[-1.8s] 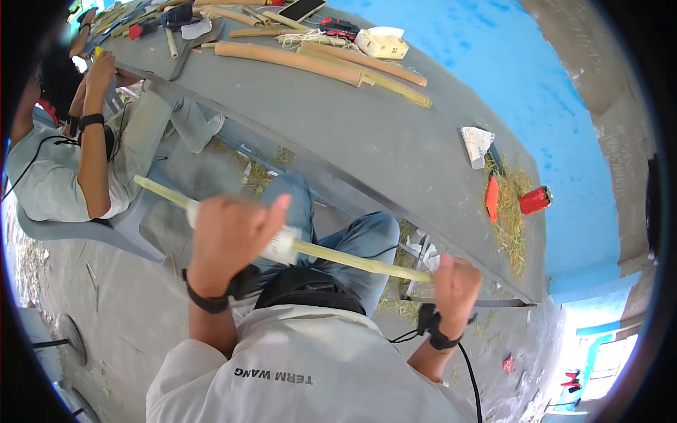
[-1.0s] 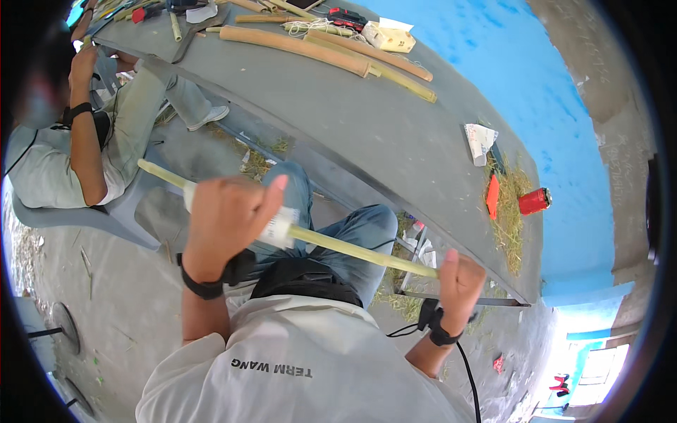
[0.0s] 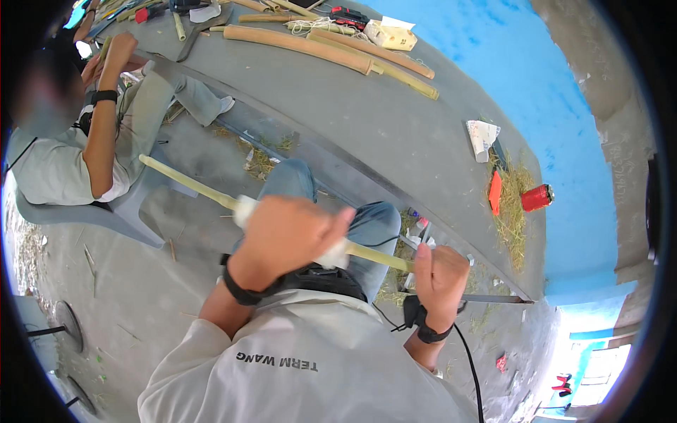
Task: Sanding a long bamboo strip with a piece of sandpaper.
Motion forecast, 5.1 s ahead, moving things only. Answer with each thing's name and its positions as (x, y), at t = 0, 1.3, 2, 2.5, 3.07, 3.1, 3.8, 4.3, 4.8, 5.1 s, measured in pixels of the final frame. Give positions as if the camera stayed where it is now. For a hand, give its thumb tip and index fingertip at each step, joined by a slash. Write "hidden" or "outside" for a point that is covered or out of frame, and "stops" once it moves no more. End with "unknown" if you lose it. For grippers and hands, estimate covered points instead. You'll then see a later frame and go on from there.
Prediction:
long pale green bamboo strip: (284, 225) (284, 220) (313, 231) (375, 188) (187, 146) (183, 149) (297, 70) (276, 206) (272, 226) (266, 228)
folded white sandpaper sheet: (291, 233) (287, 231) (263, 214) (309, 200) (271, 188) (266, 188) (266, 81) (181, 190) (197, 192) (210, 203)
left hand: (339, 218)/(303, 238) (350, 223)/(312, 238) (305, 196)/(270, 215) (302, 144)/(277, 184) (194, 153)/(231, 115) (190, 155)/(223, 115) outside/(218, 31) (139, 125)/(136, 154) (141, 159)/(144, 184) (136, 162)/(139, 185)
right hand: (424, 250)/(433, 275) (431, 251)/(438, 276) (444, 263)/(446, 285) (374, 276)/(384, 252) (322, 244)/(339, 210) (322, 242)/(340, 209) (352, 193)/(355, 165) (359, 257)/(387, 270) (366, 281)/(390, 292) (370, 280)/(393, 291)

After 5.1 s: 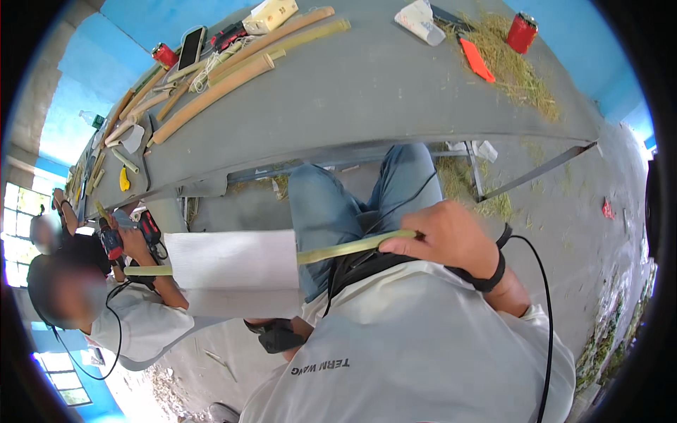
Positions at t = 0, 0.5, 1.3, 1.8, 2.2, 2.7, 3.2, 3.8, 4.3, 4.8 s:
long pale green bamboo strip: (284, 261) (275, 271) (274, 277) (282, 279) (286, 267) (270, 266) (266, 268) (283, 273) (286, 269) (284, 267)
folded white sandpaper sheet: (235, 272) (209, 295) (196, 299) (199, 300) (217, 283) (254, 276) (239, 287) (207, 290) (211, 283) (209, 283)
left hand: (167, 287)/(180, 300) (169, 293)/(181, 302) (169, 299)/(179, 304) (173, 296)/(182, 299) (178, 290)/(188, 291) (180, 290)/(188, 288) (180, 289)/(188, 285) (182, 296)/(188, 287) (186, 296)/(194, 285) (186, 295)/(193, 281)
right hand: (400, 244)/(436, 235) (404, 243)/(441, 234) (389, 245)/(426, 239) (394, 245)/(427, 240) (403, 241)/(433, 235) (397, 253)/(423, 244) (395, 256)/(423, 244) (408, 246)/(432, 243) stops

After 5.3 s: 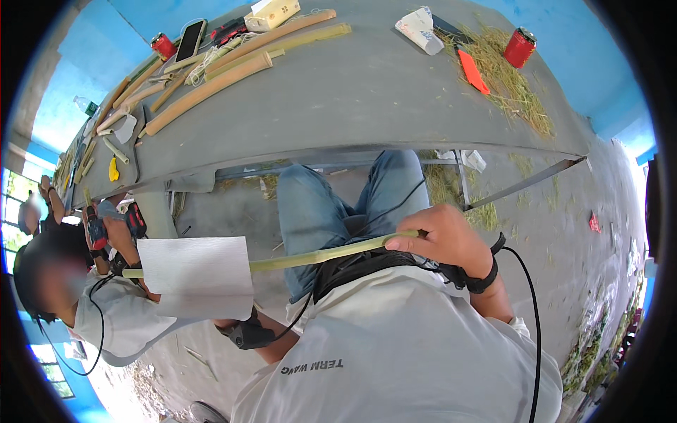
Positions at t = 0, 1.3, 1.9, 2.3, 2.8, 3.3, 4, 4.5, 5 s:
long pale green bamboo strip: (270, 263) (269, 262) (267, 270) (272, 255) (274, 253) (279, 251) (274, 252) (272, 253) (262, 250)
folded white sandpaper sheet: (199, 276) (195, 272) (181, 279) (214, 262) (216, 256) (222, 251) (219, 252) hidden hidden
left hand: (177, 286)/(185, 269) (165, 282)/(172, 259) (173, 280)/(181, 255) (181, 277)/(190, 251) (187, 270)/(197, 242) (190, 267)/(202, 238) (190, 268)/(203, 235) unknown
right hand: (389, 247)/(410, 244) (395, 244)/(414, 245) (400, 247)/(417, 245) (373, 246)/(392, 246) (392, 242)/(408, 243) (383, 242)/(398, 245) (381, 242)/(398, 246) (380, 243)/(395, 245) (369, 243)/(385, 242)

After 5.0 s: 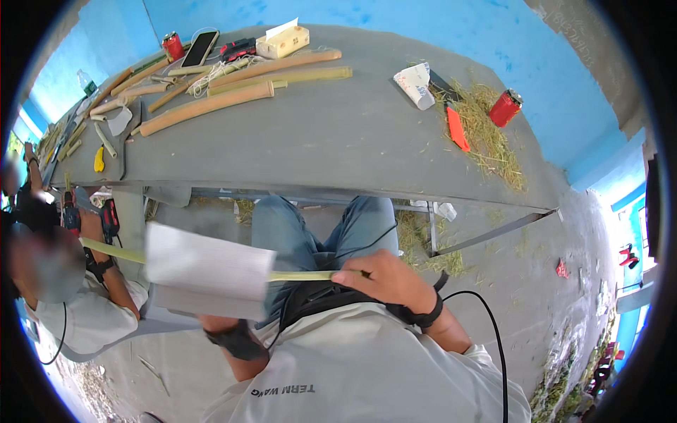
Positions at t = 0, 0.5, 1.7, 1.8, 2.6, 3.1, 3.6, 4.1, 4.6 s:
long pale green bamboo strip: (238, 273) (245, 281) (240, 286) (239, 286) (239, 287) (246, 282) (247, 283) (241, 285) (239, 285)
folded white sandpaper sheet: hidden hidden hidden hidden hidden hidden (198, 267) (181, 272) (172, 268)
right hand: (342, 279)/(356, 280) (352, 277)/(360, 277) (354, 283)/(362, 284) (354, 285)/(362, 287) (363, 290)/(377, 299) (361, 285)/(371, 296) (366, 286)/(372, 299) (358, 288)/(366, 302) (366, 287)/(376, 302)

